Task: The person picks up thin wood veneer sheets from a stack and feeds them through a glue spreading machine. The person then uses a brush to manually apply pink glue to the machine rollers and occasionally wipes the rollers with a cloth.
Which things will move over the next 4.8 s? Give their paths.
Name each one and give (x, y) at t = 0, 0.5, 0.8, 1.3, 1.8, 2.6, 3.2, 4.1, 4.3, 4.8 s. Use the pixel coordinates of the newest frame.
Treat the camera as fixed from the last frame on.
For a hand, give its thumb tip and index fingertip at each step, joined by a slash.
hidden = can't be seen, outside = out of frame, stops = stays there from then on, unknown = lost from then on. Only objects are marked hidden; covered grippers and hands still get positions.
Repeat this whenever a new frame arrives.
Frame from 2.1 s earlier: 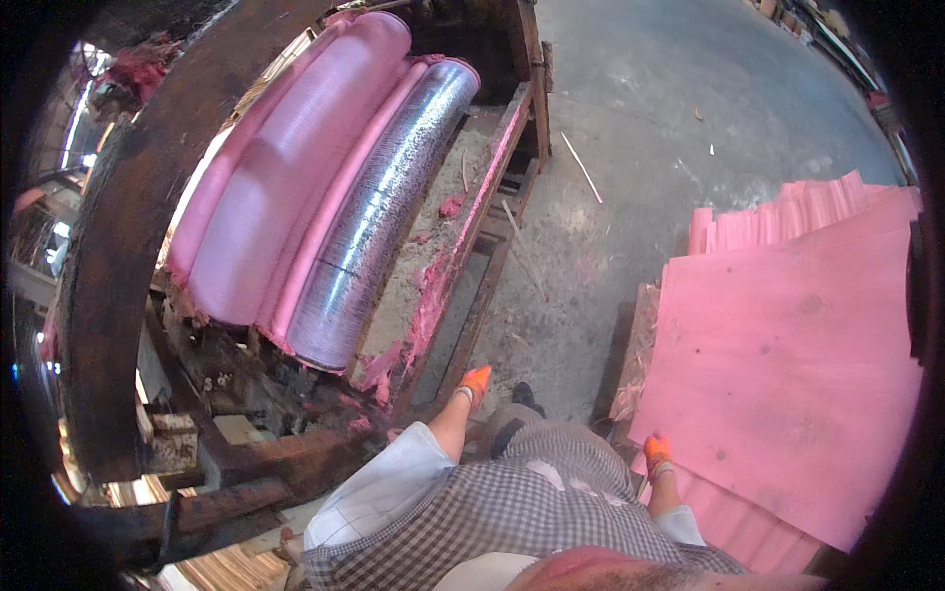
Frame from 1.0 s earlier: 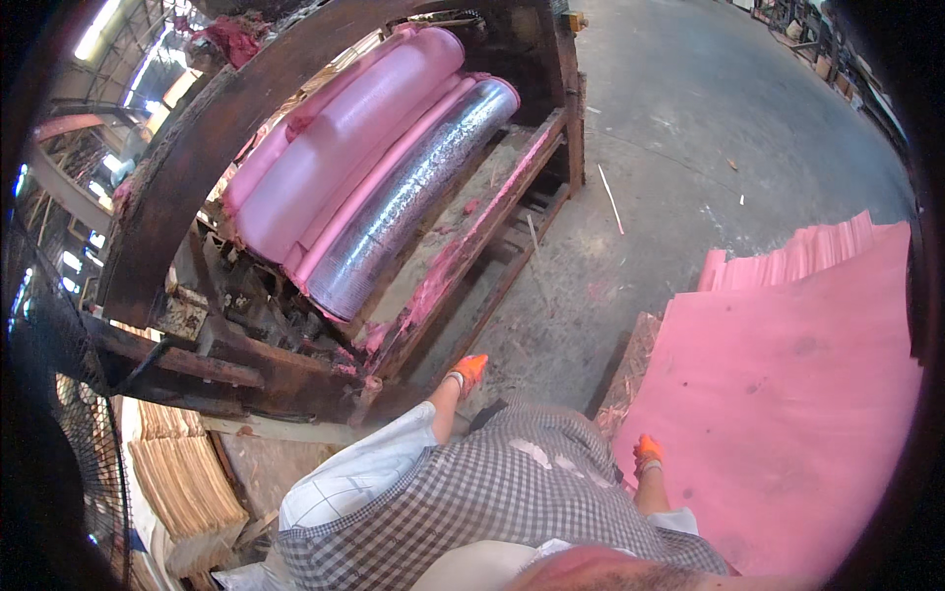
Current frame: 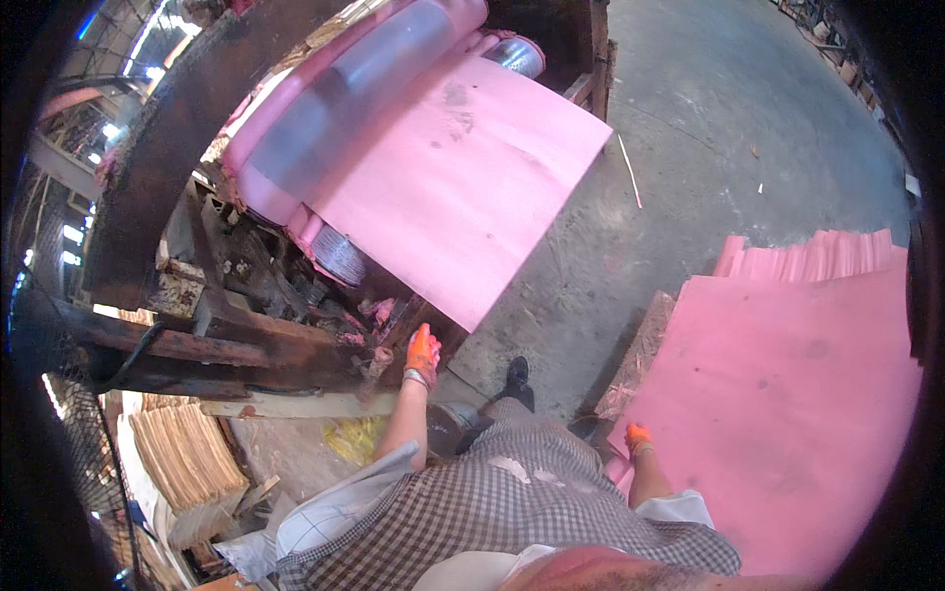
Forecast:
pink glued veneer sheet: (458, 185) (422, 153) (471, 163) (575, 139) (837, 407) (820, 407) (820, 407) (820, 407) hidden hidden
pink glued veneer sheet: hidden hidden hidden hidden (616, 198) (482, 178) (493, 188) (783, 433) (797, 434) (716, 333)
pink glued veneer sheet: hidden hidden hidden hidden hidden hidden hidden (725, 300) (725, 300) (463, 187)
left hand: (424, 323)/(428, 327) (400, 275)/(403, 285) (391, 266)/(396, 267) (571, 247)/(570, 246) (795, 437)/(824, 398) (424, 279)/(421, 282) (445, 265)/(460, 264) (764, 450)/(782, 420) (668, 338)/(669, 306) (420, 287)/(421, 291)
right hand: (628, 421)/(628, 422) (624, 366)/(630, 364) (585, 347)/(595, 344) (573, 348)/(603, 326) unknown

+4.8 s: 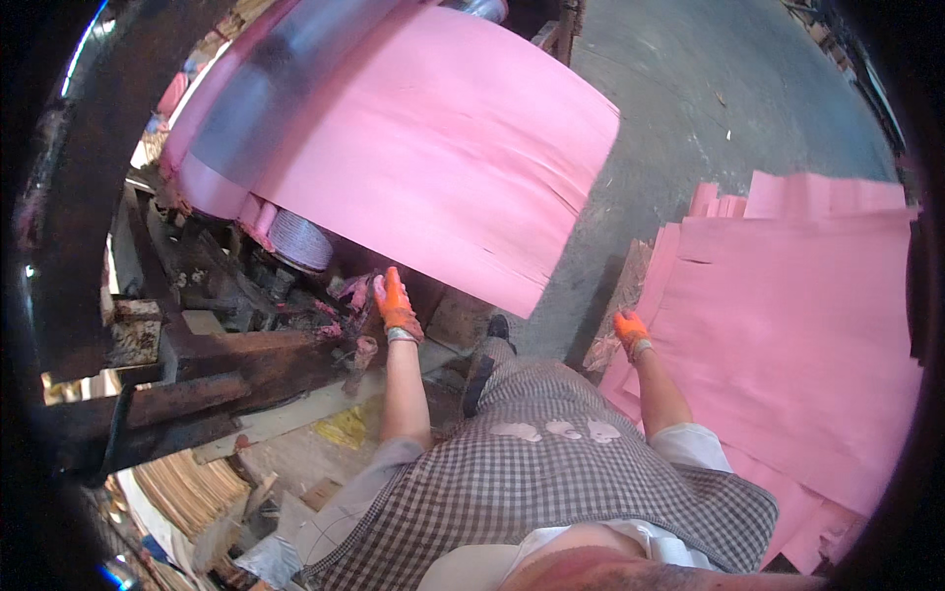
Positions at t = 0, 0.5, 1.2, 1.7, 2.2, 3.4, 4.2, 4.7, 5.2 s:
pink glued veneer sheet: (436, 155) (453, 141) (838, 212) (828, 374) (827, 349) (827, 349) hidden hidden hidden
pink glued veneer sheet: hidden hidden (475, 98) (475, 98) (422, 158) (815, 213) (764, 369) stops
pink glued veneer sheet: hidden hidden hidden hidden hidden (688, 224) (463, 156) (426, 158) (468, 138)
left hand: (390, 268)/(390, 270) (380, 247)/(394, 237) (829, 403)/(849, 363) (640, 286)/(640, 247) (360, 264)/(348, 268) (795, 394)/(804, 368) (411, 252)/(387, 239) (359, 244)/(356, 248) (483, 244)/(482, 233)
right hand: (617, 315)/(618, 319) (573, 311)/(587, 300) (772, 388)/(783, 391) (793, 430)/(810, 434) (633, 333)/(640, 333) (671, 338)/(678, 341) (644, 391)/(634, 399) (580, 302)/(586, 301) (544, 330)/(571, 303)

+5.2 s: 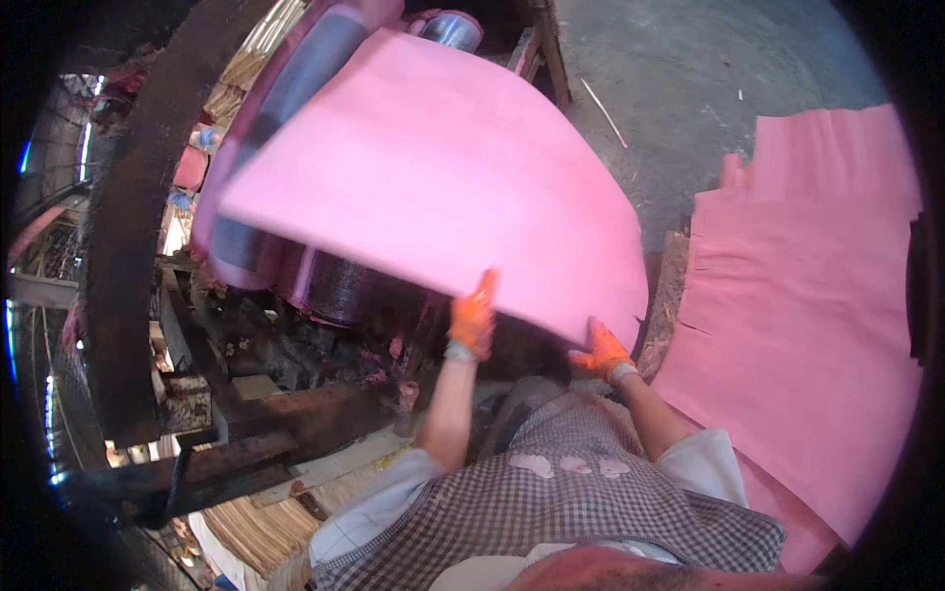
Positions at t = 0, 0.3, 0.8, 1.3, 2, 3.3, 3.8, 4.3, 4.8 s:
pink glued veneer sheet: (450, 185) (832, 151) (888, 429) (841, 344) (841, 344) hidden hidden hidden hidden
pink glued veneer sheet: hidden (447, 157) (447, 157) (423, 239) (466, 201) (811, 344) (811, 344) (811, 344) hidden
pink glued veneer sheet: hidden hidden hidden hidden hidden (460, 198) (431, 227) (421, 201) (807, 254)
left hand: (491, 284)/(491, 272) (868, 347)/(878, 298) (725, 308)/(720, 260) (404, 339)/(386, 335) (427, 303)/(434, 293) (466, 297)/(432, 277) (392, 312)/(388, 320) (474, 305)/(472, 282) unknown
right hand: (578, 351)/(602, 317) (783, 371)/(789, 369) (860, 408)/(877, 404) (663, 352)/(669, 349) (575, 353)/(592, 327) (663, 392)/(670, 389) (607, 304)/(614, 300) (581, 350)/(603, 313) (873, 400)/(889, 405)

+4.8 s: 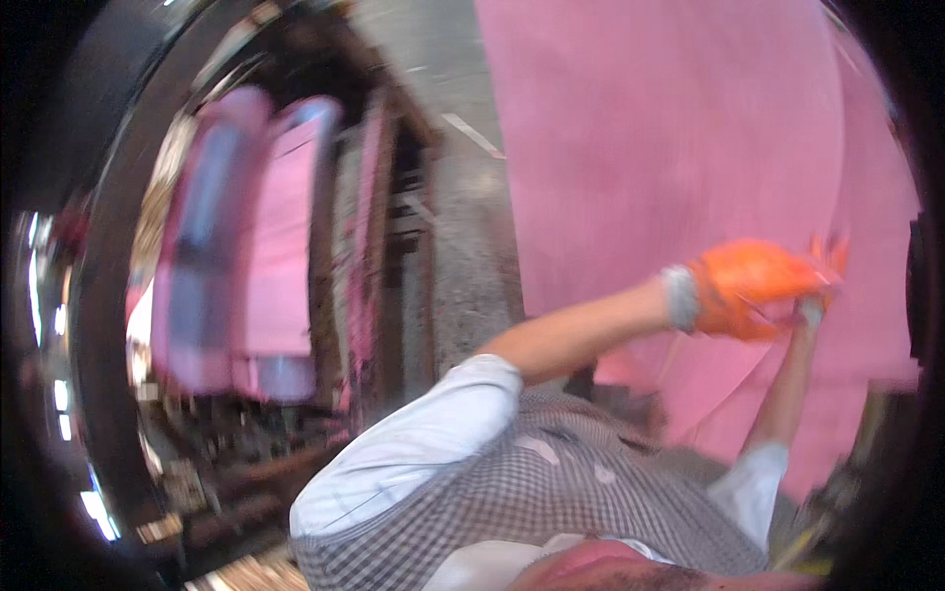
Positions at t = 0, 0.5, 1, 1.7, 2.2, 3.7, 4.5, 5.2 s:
pink glued veneer sheet: (672, 163) (765, 219) (665, 210) (665, 210) (665, 210) hidden hidden hidden
pink glued veneer sheet: (281, 244) (281, 244) (285, 262) (344, 233) (696, 235) (690, 221) hidden hidden
pink glued veneer sheet: hidden hidden hidden hidden (295, 253) (316, 265) (764, 270) (718, 260)
left hand: (789, 325)/(825, 275) (362, 304)/(342, 295) (317, 352)/(326, 354) (381, 311)/(381, 292) (698, 338)/(717, 286) (353, 352)/(363, 343) (648, 304)/(663, 259) (251, 317)/(217, 313)
right hand: (816, 250)/(838, 244) (768, 259)/(782, 261) (548, 316)/(558, 301) (453, 345)/(473, 308) (611, 349)/(613, 343) (491, 349)/(499, 316) (880, 260)/(895, 263) (747, 262)/(759, 263)

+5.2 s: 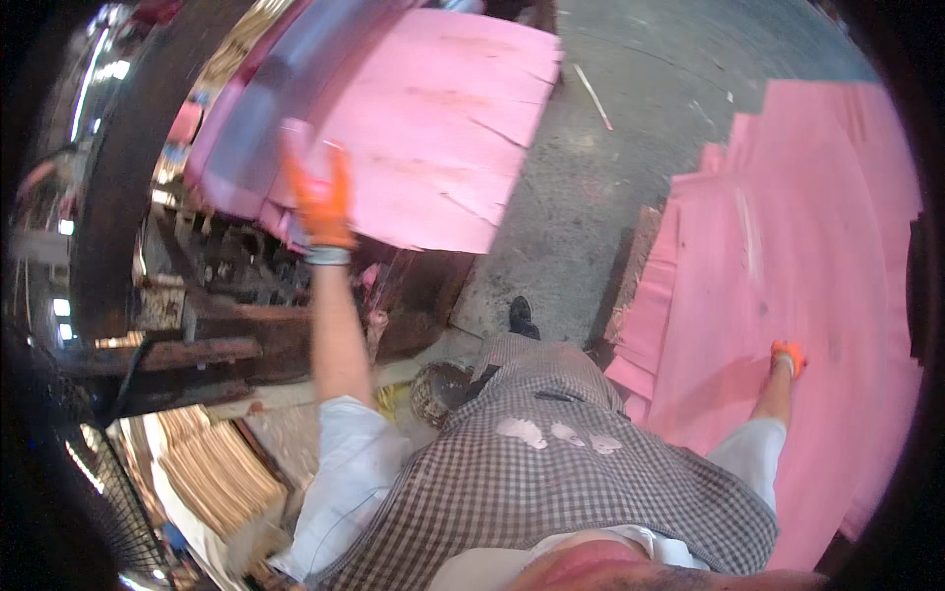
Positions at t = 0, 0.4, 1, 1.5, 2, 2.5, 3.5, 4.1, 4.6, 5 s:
pink glued veneer sheet: (436, 130) (419, 156) (454, 149) (754, 179) (799, 363) (828, 351) (569, 396) stops
glue-covered scoop: hidden hidden hidden hidden hidden hidden hidden (357, 103) (375, 29) (415, 10)
left hand: (333, 156)/(294, 140) (355, 239)/(356, 247) (407, 247)/(408, 231) (787, 353)/(810, 315) (773, 382)/(780, 342) (571, 213)/(559, 190) (334, 261)/(331, 269) (340, 122)/(353, 118) (404, 46)/(371, 77) (374, 167)/(370, 199)
right hand: (787, 339)/(795, 346) (621, 337)/(631, 332) (512, 301)/(539, 271) (652, 330)/(652, 328) (718, 417)/(714, 424) (692, 394)/(687, 400) (634, 280)/(630, 285) (484, 92)/(479, 116) (387, 44)/(386, 50) (433, 23)/(434, 21)

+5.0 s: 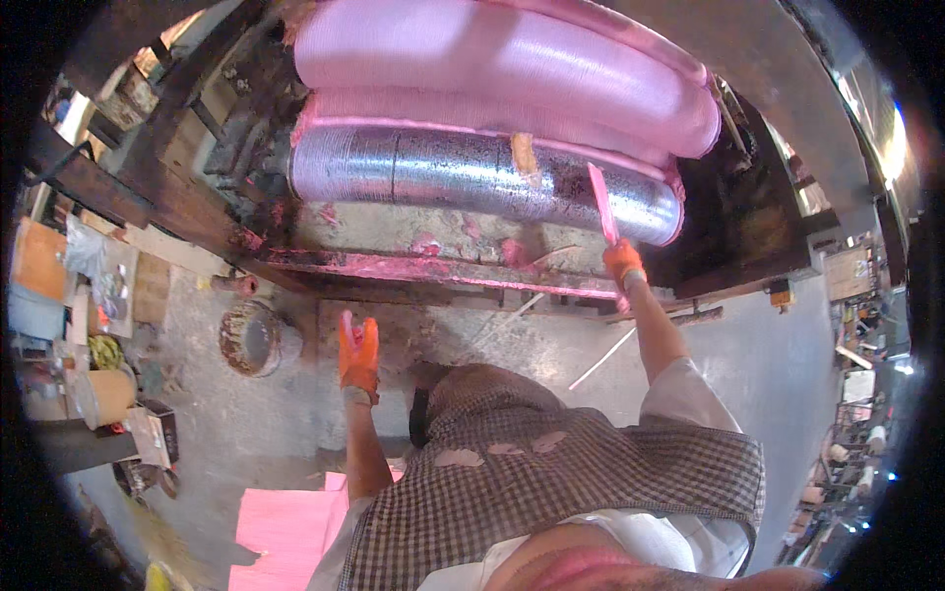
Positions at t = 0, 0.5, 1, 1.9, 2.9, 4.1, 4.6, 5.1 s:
glue-covered scoop: (605, 214) (585, 226) (658, 194) (667, 53) (439, 4) (601, 212) (693, 117) (680, 82)
left hand: (362, 324)/(338, 317) (352, 282)/(345, 299) (358, 255)/(340, 284) (359, 273)/(347, 297) (364, 286)/(352, 310) (369, 293)/(357, 315) (365, 303)/(358, 320) (368, 315)/(358, 336)
right hand: (590, 243)/(593, 239) (604, 263)/(613, 256) (690, 211)/(697, 210) (674, 65)/(679, 63) (501, 45)/(484, 31) (624, 239)/(623, 231) (722, 159)/(727, 156) (702, 107)/(705, 105)

